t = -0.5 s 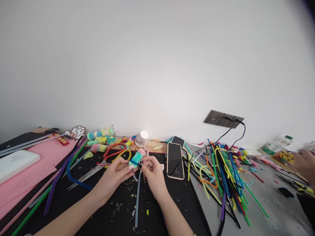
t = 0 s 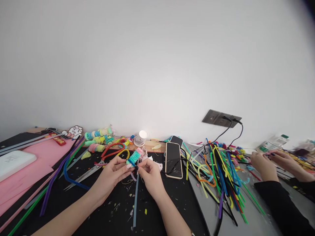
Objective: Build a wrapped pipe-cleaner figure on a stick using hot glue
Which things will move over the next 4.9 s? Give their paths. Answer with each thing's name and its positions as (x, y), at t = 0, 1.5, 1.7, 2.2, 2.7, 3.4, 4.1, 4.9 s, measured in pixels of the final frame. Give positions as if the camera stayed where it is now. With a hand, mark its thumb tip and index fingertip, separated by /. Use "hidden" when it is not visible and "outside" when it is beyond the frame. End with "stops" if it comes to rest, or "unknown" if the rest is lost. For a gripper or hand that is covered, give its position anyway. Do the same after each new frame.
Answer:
pink and teal wrapped pipe-cleaner figure: (135, 157) (131, 154) (129, 151) (130, 152) (128, 150) (127, 149) stops
long blue pipe cleaner: hidden (155, 203) (147, 196) (107, 199) (114, 199) (91, 194) (85, 194) (90, 194)
pink hot glue gun with glue stick: (145, 159) (145, 159) (145, 159) (145, 159) (144, 160) (145, 160) (141, 165) (141, 165)
left hand: (132, 163)/(126, 164) (128, 159)/(122, 160) (126, 157)/(119, 158) (127, 160)/(120, 159) (125, 155)/(118, 157) (123, 158)/(118, 154) stops
right hand: (137, 167)/(139, 169) (134, 169)/(137, 171) (134, 168)/(134, 171) (131, 177)/(125, 172) (150, 164)/(145, 158) (151, 168)/(150, 156) (137, 172)/(140, 173) (139, 171)/(143, 173)

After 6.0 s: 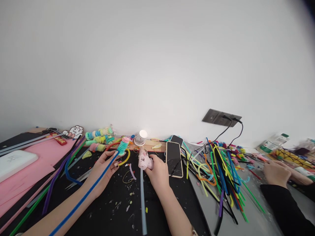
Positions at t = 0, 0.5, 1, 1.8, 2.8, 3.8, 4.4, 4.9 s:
pink and teal wrapped pipe-cleaner figure: (123, 147) (127, 149) (132, 152) (134, 155) (134, 157) (135, 157) (133, 159) (132, 157)
long blue pipe cleaner: (86, 195) (122, 196) (154, 193) (173, 188) (172, 185) (173, 186) (174, 185) (175, 190)
left hand: (118, 154)/(115, 153) (124, 155)/(119, 156) (127, 157)/(123, 157) (128, 161)/(126, 158) (129, 160)/(129, 159) (132, 163)/(133, 164) (133, 164)/(135, 165) (133, 164)/(137, 160)
right hand: (147, 165)/(147, 157) (127, 178)/(132, 163) (138, 168)/(138, 176) (142, 160)/(142, 171) (140, 160)/(139, 169) (139, 163)/(138, 173) (140, 162)/(139, 173) (143, 162)/(137, 170)

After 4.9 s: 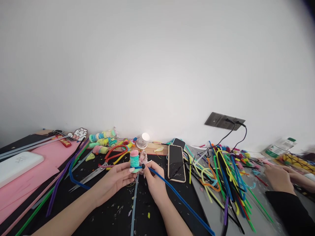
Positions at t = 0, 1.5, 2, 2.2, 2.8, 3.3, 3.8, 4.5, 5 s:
pink and teal wrapped pipe-cleaner figure: (134, 161) (124, 151) (123, 150) (124, 150) (123, 151) (124, 150) (124, 150) (132, 159) (132, 160)
long blue pipe cleaner: (178, 195) (117, 199) (121, 197) (127, 197) (124, 198) (124, 198) (128, 198) (176, 193) (177, 180)
pink hot glue gun with glue stick: (144, 161) (153, 159) (148, 164) (148, 164) (149, 163) (150, 163) (144, 165) stops
left hand: (136, 167)/(140, 164) (127, 156)/(129, 155) (125, 156)/(127, 155) (126, 156)/(127, 155) (126, 156)/(127, 154) (127, 157)/(128, 154) (126, 156)/(126, 155) (134, 164)/(134, 158) (134, 166)/(137, 161)
right hand: (146, 165)/(139, 174) (151, 164)/(149, 160) (143, 169)/(140, 166) (142, 170)/(139, 163) (143, 168)/(140, 160) (144, 167)/(141, 159) (150, 173)/(148, 162) (142, 176)/(141, 180) (148, 169)/(149, 176)

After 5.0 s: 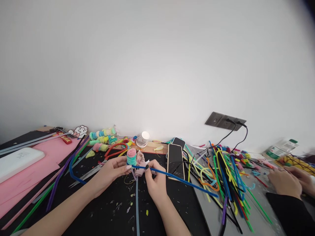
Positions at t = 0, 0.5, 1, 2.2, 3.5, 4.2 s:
pink and teal wrapped pipe-cleaner figure: (131, 158) (131, 162) (130, 161) (128, 174) (138, 176) (137, 176)
long blue pipe cleaner: (176, 178) (170, 174) (170, 172) (161, 159) (162, 155) (162, 154)
left hand: (133, 164)/(136, 159) (133, 169)/(134, 165) (133, 168)/(134, 163) (134, 175)/(134, 167) (136, 175)/(137, 164) (135, 179)/(138, 169)
right hand: (147, 167)/(147, 175) (145, 163)/(143, 169) (145, 162)/(143, 169) (145, 161)/(145, 165) (142, 165)/(142, 166) (140, 167)/(141, 169)

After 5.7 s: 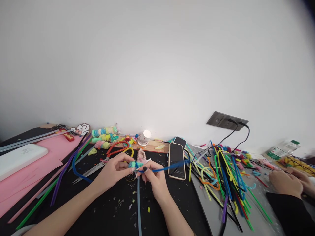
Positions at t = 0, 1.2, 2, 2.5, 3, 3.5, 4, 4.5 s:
pink and teal wrapped pipe-cleaner figure: (136, 165) (135, 161) (136, 162) (137, 168) (128, 151) (130, 153) stops
long blue pipe cleaner: (164, 169) (167, 177) (166, 159) (160, 155) (120, 124) (137, 124) stops
left hand: (136, 167)/(133, 163) (133, 164)/(133, 162) (133, 166)/(135, 164) (134, 170)/(137, 168) (125, 152)/(122, 149) (130, 156)/(126, 152) stops
right hand: (143, 166)/(140, 174) (141, 167)/(136, 173) (145, 164)/(143, 169) (152, 156)/(149, 159) (150, 171)/(148, 161) (143, 164)/(141, 158) (143, 164)/(139, 160) (144, 165)/(144, 163)

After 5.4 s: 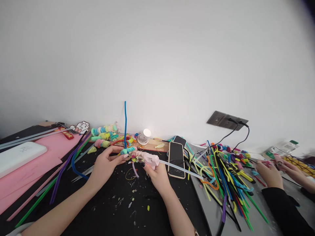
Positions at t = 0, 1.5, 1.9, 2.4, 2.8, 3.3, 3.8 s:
pink and teal wrapped pipe-cleaner figure: (129, 151) (124, 146) (138, 156) (137, 155) (136, 153) (138, 157) (136, 163)
long blue pipe cleaner: (125, 125) (113, 119) (159, 141) (166, 164) (166, 165) (163, 156) (162, 156)
left hand: (127, 153)/(123, 151) (122, 150)/(118, 148) (132, 163)/(133, 165) (132, 160)/(130, 159) (132, 157)/(130, 154) (136, 165)/(132, 159) (138, 173)/(137, 153)
right hand: (144, 163)/(141, 161) (151, 169)/(149, 158) (145, 164)/(147, 152) (146, 160)/(146, 165) (146, 159)/(145, 165) (154, 155)/(152, 162) (148, 157)/(149, 164)

